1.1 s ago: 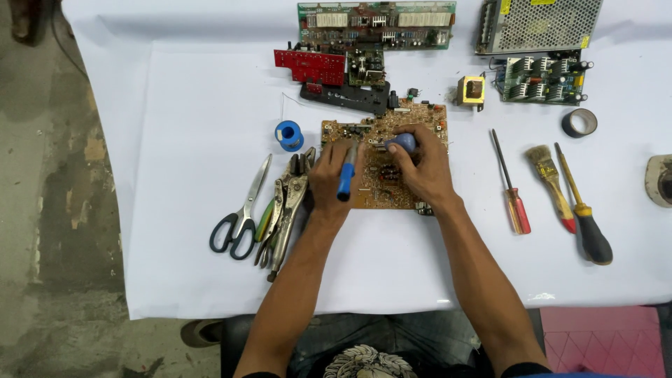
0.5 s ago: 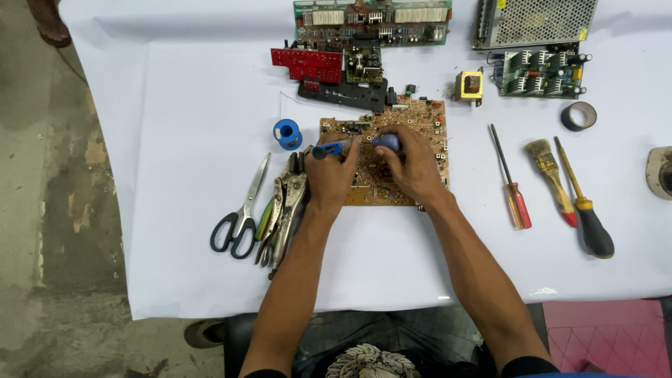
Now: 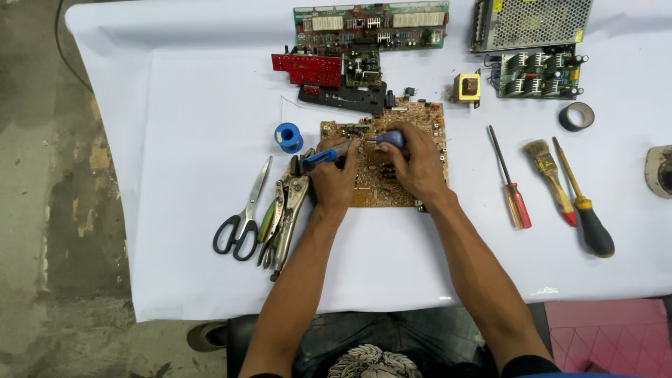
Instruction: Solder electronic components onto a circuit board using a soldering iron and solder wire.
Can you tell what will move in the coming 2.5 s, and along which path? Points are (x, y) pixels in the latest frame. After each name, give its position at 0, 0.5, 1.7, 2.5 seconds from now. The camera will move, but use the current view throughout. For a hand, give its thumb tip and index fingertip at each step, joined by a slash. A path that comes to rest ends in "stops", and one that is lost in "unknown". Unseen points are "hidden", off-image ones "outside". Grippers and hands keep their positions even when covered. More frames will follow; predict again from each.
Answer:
right hand: (379, 145)/(386, 129) (375, 146)/(382, 130) (373, 153)/(379, 136) (368, 137)/(376, 120)

